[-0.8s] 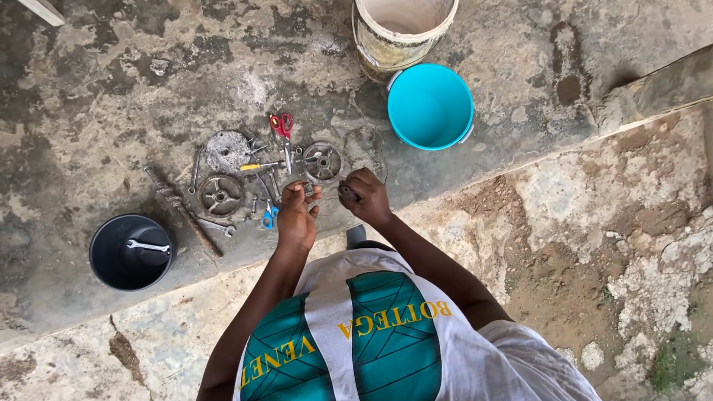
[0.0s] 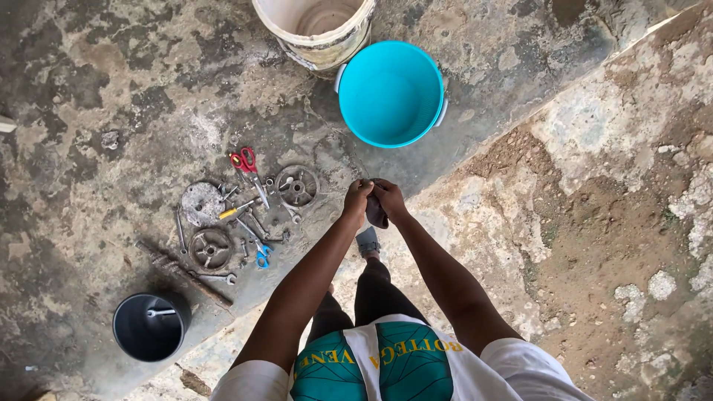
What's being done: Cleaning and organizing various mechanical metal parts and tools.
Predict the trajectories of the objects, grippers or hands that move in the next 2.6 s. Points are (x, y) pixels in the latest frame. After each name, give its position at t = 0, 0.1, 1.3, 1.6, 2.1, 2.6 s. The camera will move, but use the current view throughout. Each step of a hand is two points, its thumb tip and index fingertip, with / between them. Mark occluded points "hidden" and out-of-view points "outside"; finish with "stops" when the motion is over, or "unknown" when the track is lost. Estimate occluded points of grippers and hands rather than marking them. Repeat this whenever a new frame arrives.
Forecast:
turquoise plastic bucket: (391, 95) (391, 95) (407, 100) (402, 112) (377, 121) (347, 102)
dark cleaning cloth: (375, 211) (382, 201) (402, 185) (400, 194) (376, 194) (327, 183)
left hand: (369, 179)/(372, 181) (375, 169)/(380, 172) (392, 148)/(400, 161) (385, 155)/(390, 164) (357, 157)/(363, 168) (324, 167)/(325, 165)
right hand: (372, 184)/(368, 182) (380, 174)/(375, 174) (392, 161)/(394, 161) (387, 174)/(388, 176) (361, 176)/(365, 181) (333, 152)/(327, 157)

